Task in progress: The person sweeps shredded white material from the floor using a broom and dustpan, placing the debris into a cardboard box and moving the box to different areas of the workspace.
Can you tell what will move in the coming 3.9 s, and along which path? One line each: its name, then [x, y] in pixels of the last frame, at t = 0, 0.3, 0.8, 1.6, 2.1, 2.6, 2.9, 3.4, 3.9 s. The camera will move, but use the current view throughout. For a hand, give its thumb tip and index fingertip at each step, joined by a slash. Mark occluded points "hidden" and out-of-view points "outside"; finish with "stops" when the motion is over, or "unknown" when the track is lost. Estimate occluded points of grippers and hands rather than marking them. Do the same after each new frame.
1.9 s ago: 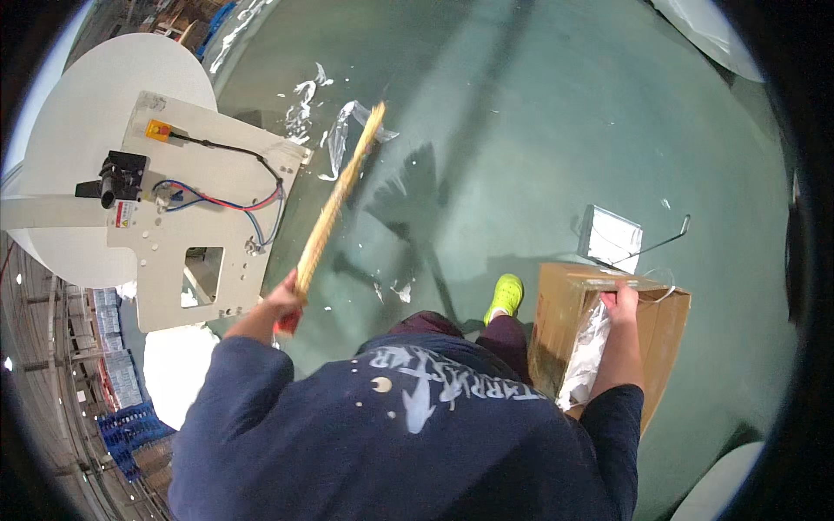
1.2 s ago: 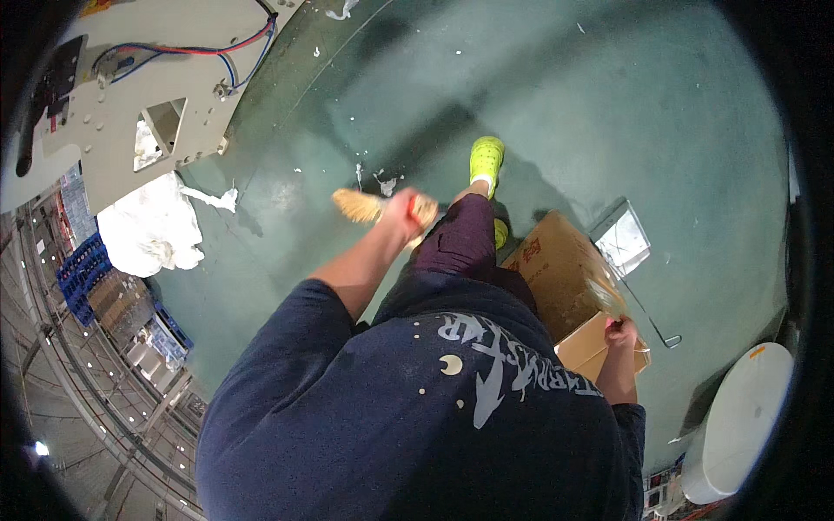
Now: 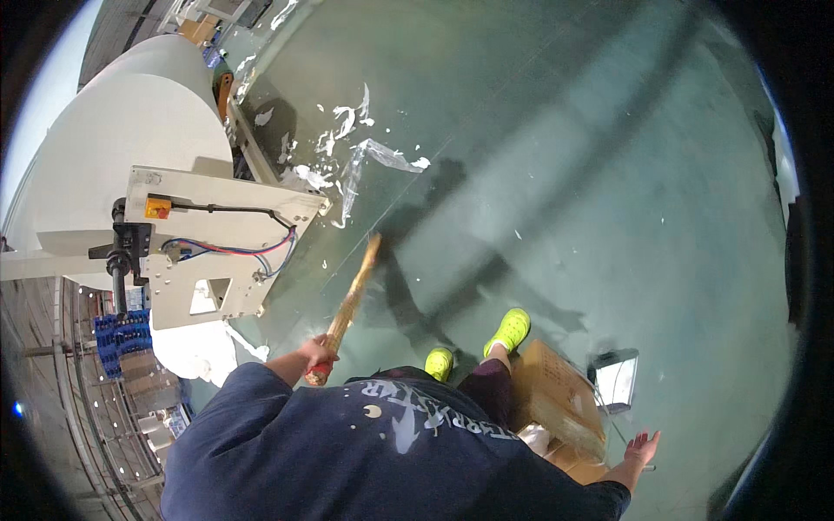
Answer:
straw broom: [349, 302] [337, 311] [307, 307] [366, 189] [484, 196] [487, 191] [476, 195] [423, 161] [365, 141]
long-handled metal dustpan: [615, 382] [615, 382] [615, 382] [615, 382] [615, 382] [615, 382] [611, 384] [654, 312] [593, 208]
left hand: [335, 359]/[325, 335] [329, 373]/[318, 353] [319, 314]/[319, 317] [354, 240]/[356, 234] [431, 231]/[432, 215] [429, 245]/[429, 213] [418, 266]/[418, 232] [352, 215]/[368, 193] [310, 176]/[327, 172]
right hand: [660, 429]/[651, 432] [651, 419]/[647, 424] [604, 387]/[606, 391] [633, 473]/[616, 493] [647, 462]/[634, 481] [646, 465]/[638, 463] [624, 468]/[606, 473] [684, 376]/[673, 392] [644, 197]/[653, 214]

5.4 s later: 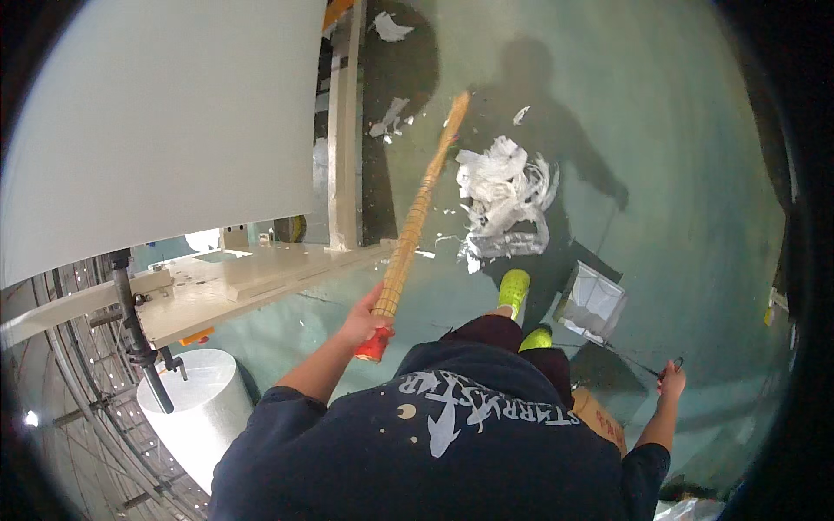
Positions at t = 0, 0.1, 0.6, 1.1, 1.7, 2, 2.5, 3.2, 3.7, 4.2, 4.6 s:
straw broom: [417, 215] [387, 205] [440, 158] [421, 79] [442, 24] [484, 58] [492, 191] [504, 216] [403, 288] [452, 362] [473, 417]
long-handled metal dustpan: [592, 303] [603, 278] [638, 199] [638, 191] [639, 178] [637, 185] [631, 209] [621, 271] [595, 293] [567, 359] [568, 389]
left hand: [390, 323]/[380, 284] [393, 315]/[375, 278] [465, 206]/[455, 195] [423, 135]/[406, 120] [448, 74]/[436, 60] [451, 130]/[449, 106] [395, 273]/[419, 233] [450, 297]/[461, 263] [399, 364]/[392, 330] [416, 424]/[414, 389] [480, 413]/[484, 419]
right hand: [670, 360]/[666, 369] [676, 344]/[672, 353] [693, 253]/[696, 258] [697, 222]/[698, 223] [690, 213]/[688, 215] [690, 225]/[688, 228] [700, 288]/[698, 289] [680, 340]/[676, 341] [645, 388]/[645, 387] [595, 441]/[595, 441] [577, 460]/[577, 457]

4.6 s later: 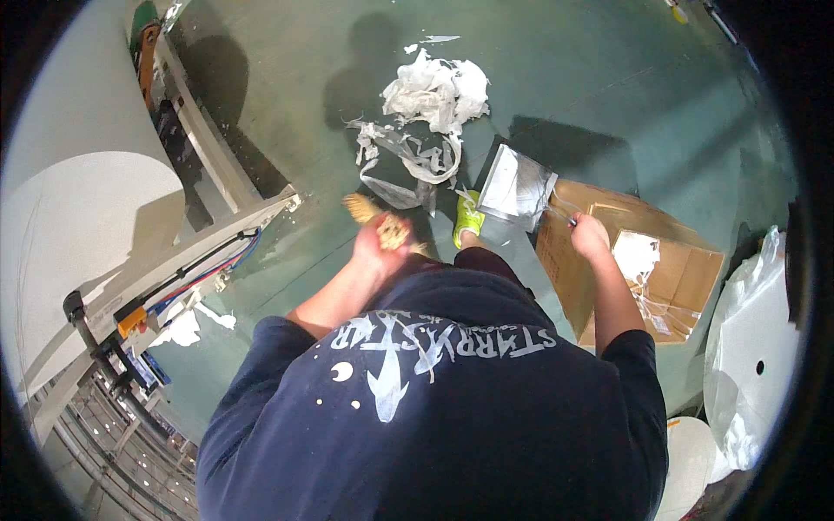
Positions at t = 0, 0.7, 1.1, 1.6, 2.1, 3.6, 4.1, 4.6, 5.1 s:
straw broom: [378, 221] [336, 127] [368, 76] [373, 125] [374, 160] [541, 430] [492, 392] [471, 359] [329, 209]
long-handled metal dustpan: [517, 188] [492, 137] [469, 104] [483, 117] [494, 144] [641, 512] [631, 417] [622, 434] [491, 394]
pile of white paper and plastic scraps: [430, 104] [430, 104] [427, 90] [450, 124] [446, 132] [706, 383] [625, 295] [638, 261] [638, 261]
left hand: [383, 214]/[391, 216] [274, 244]/[282, 204] [327, 163]/[339, 141] [280, 235]/[297, 204] [380, 245]/[377, 216] [372, 402]/[440, 394] [255, 409]/[294, 416] [231, 388]/[257, 376] [315, 272]/[318, 243]
right hand: [576, 226]/[576, 226] [550, 176]/[550, 175] [512, 125]/[512, 126] [526, 150]/[524, 152] [507, 166]/[506, 166] outside [727, 326]/[722, 326] unknown

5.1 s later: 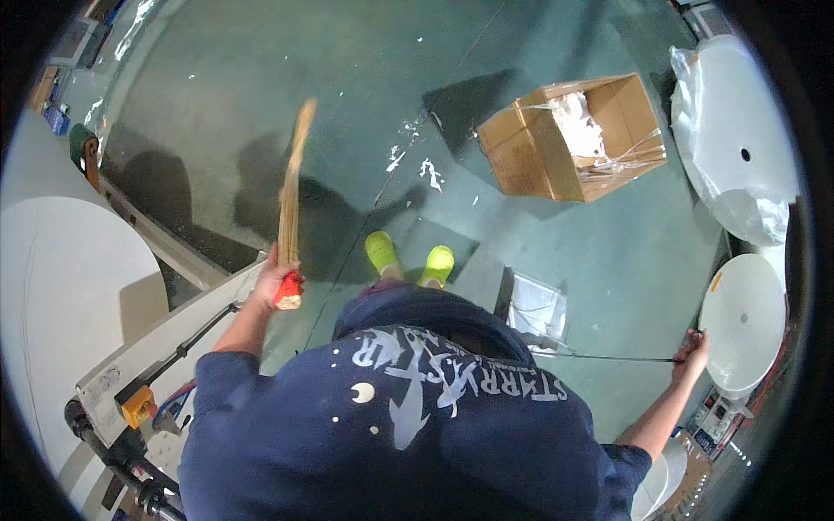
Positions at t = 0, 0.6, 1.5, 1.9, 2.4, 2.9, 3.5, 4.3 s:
straw broom: [291, 202] [384, 202] [405, 137] [348, 119] [423, 207] [388, 214] [361, 221] [312, 183]
long-handled metal dustpan: [537, 310] [507, 249] [468, 172] [459, 176] [474, 187] [477, 203] [511, 224] [683, 110]
left hand: [301, 263]/[295, 243] [387, 255]/[374, 232] [338, 206]/[352, 175] [265, 213]/[277, 172] [375, 296]/[373, 259] [399, 300]/[378, 266] [298, 334]/[297, 294] [326, 209]/[329, 217]
right hand: [708, 333]/[696, 335] [546, 252]/[544, 256] [504, 194]/[509, 204] [491, 183]/[499, 195] [481, 184]/[489, 189] [487, 211]/[495, 215] [575, 246]/[574, 245] [757, 105]/[755, 106]

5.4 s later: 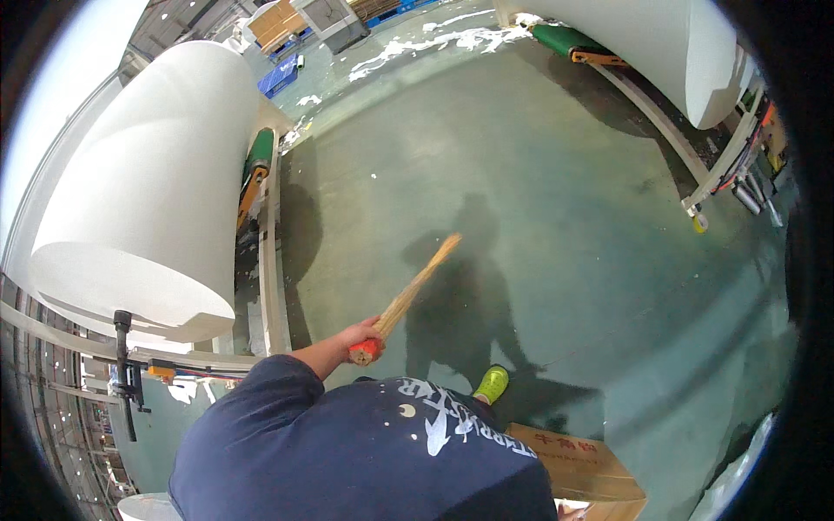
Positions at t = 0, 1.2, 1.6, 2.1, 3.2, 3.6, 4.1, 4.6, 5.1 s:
straw broom: [407, 297] [325, 208] [316, 149] [307, 91] [273, 103] [275, 94] [257, 122] [255, 146] [266, 132]
cardboard box: [580, 475] [566, 244] [505, 134] [481, 91] [378, 44] stops
left hand: [380, 338]/[383, 321] [324, 231]/[330, 235] [319, 163]/[323, 167] [322, 95]/[320, 98] [285, 100]/[282, 104] [284, 86]/[279, 97] [272, 120]/[268, 123] [263, 146]/[262, 149] [281, 118]/[273, 127]
right hand: [557, 481]/[561, 483] [558, 272]/[560, 278] [496, 157]/[506, 158] [483, 106]/[490, 105] [382, 48]/[385, 47] [371, 47]/[376, 47] [386, 35]/[391, 34] [374, 33]/[379, 30] [379, 34]/[385, 32]

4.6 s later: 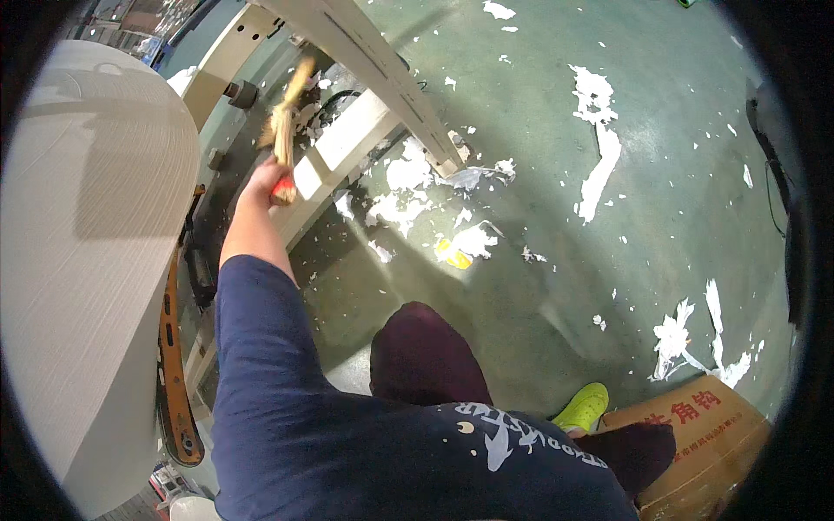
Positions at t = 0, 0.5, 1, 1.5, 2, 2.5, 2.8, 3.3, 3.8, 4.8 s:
straw broom: [283, 130] [257, 268] [300, 430] [299, 270] [339, 213] [350, 281] [349, 389] [378, 352] [300, 455] [662, 479]
cardboard box: [691, 443] [690, 462] [692, 463] [692, 458] [704, 456] [679, 456] [689, 461] [689, 476] [698, 478] [710, 478]
pile of small white paper shreds: [417, 202] [417, 202] [417, 202] [417, 202] [417, 202] [420, 220] [471, 365] [477, 369] stops
left hand: [291, 175]/[291, 165] [267, 433]/[241, 393] [343, 447]/[339, 442] [364, 304]/[334, 297] [398, 294]/[377, 270] [331, 437]/[323, 403] outside/[272, 499] [397, 485]/[379, 439] [327, 511]/[322, 493] [679, 495]/[670, 483]

